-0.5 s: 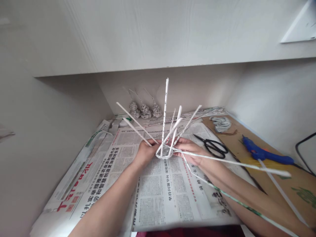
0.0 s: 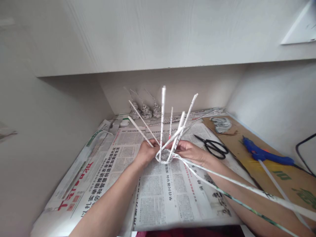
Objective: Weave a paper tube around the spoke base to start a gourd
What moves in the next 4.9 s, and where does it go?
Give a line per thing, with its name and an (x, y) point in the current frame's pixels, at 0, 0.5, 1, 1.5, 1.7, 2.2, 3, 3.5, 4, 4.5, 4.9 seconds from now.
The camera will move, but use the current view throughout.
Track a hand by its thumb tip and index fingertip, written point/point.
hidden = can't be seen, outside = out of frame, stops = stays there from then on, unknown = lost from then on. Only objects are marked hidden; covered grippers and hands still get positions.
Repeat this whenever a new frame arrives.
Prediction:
woven paper tube gourd base with spokes: (164, 155) (166, 155) (166, 151) (166, 148) (167, 149) (171, 152) (170, 153) (169, 153) (171, 157) (170, 161) (170, 161)
left hand: (164, 147)/(164, 145) (166, 148)/(165, 146) (162, 145)/(165, 143) (160, 142)/(161, 139) (160, 143)/(163, 139) (167, 146)/(169, 143) (168, 145)/(168, 144) (164, 142)/(166, 143) (167, 153)/(167, 149) (169, 152)/(166, 151) (169, 151)/(167, 149)
right hand: (174, 155)/(167, 148) (189, 127)/(188, 129) (197, 123)/(198, 123) (178, 137)/(182, 133) (172, 141)/(174, 143) (171, 145)/(169, 145) (170, 145)/(170, 144) (170, 146)/(172, 145) (171, 151)/(171, 149) (169, 153)/(169, 151) (169, 154)/(169, 152)

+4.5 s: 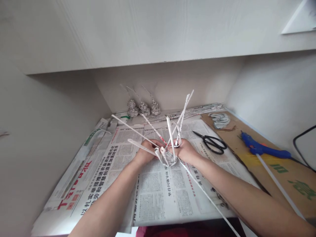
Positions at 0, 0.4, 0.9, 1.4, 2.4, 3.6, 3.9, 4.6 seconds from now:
right hand: (168, 150)/(168, 148) (167, 151)/(168, 149) (168, 144)/(170, 143) (169, 146)/(171, 144) (171, 145)/(172, 144) (169, 141)/(174, 143) (174, 135)/(174, 137) (171, 140)/(169, 139)

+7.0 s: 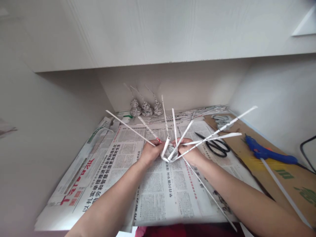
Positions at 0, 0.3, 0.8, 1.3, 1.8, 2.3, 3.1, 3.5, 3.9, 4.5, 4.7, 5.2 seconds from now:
woven paper tube gourd base with spokes: (169, 153) (168, 152) (169, 151) (170, 153) (170, 156) (171, 155) (169, 156) (166, 156) (161, 152) (168, 153) (169, 155) (168, 152)
right hand: (173, 145)/(172, 144) (173, 146)/(172, 144) (170, 145)/(169, 145) (171, 144)/(173, 143) (171, 148)/(173, 146) (170, 147)/(173, 145) (171, 147)/(169, 146) (182, 132)/(176, 139) (180, 134)/(175, 135) (172, 143)/(171, 146) (173, 142)/(172, 142) (174, 143)/(173, 141)

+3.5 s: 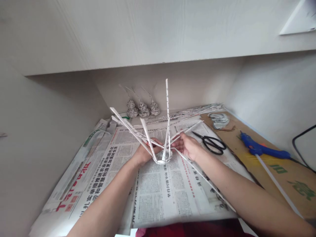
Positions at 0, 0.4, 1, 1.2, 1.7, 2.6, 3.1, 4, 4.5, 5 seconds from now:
left hand: (164, 148)/(162, 146) (160, 145)/(159, 144) (162, 146)/(163, 143) (162, 147)/(165, 144) (162, 145)/(164, 141) (163, 144)/(164, 142) (166, 146)/(166, 143) (161, 149)/(163, 139) (166, 149)/(162, 148) (166, 149)/(164, 148)
right hand: (179, 132)/(173, 139) (176, 134)/(172, 135) (168, 143)/(168, 146) (170, 142)/(169, 142) (171, 143)/(169, 141) (169, 144)/(171, 140) (167, 147)/(171, 144) (170, 148)/(171, 145) (169, 150)/(165, 145) (168, 150)/(168, 148)

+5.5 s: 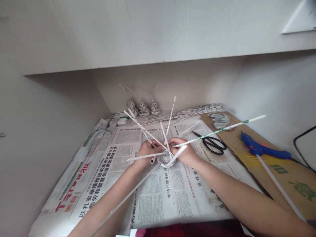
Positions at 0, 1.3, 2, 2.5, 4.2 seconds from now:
right hand: (168, 148)/(166, 145) (170, 142)/(169, 144) (171, 141)/(172, 144) (167, 144)/(167, 145) unknown

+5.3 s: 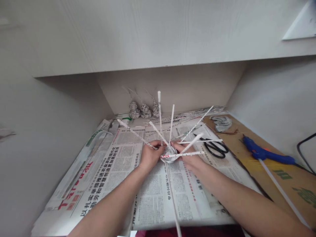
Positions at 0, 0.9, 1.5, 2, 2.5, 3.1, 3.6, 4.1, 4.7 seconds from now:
woven paper tube gourd base with spokes: (169, 154) (167, 154) (163, 151) (166, 154) (168, 154) (170, 153) (169, 156) stops
left hand: (165, 146)/(166, 145) (166, 145)/(165, 146) (161, 141)/(160, 141) (165, 145)/(165, 143) (166, 144)/(167, 143) (160, 149)/(163, 143) (165, 150)/(164, 146) (167, 149)/(165, 147) (167, 149)/(166, 147)

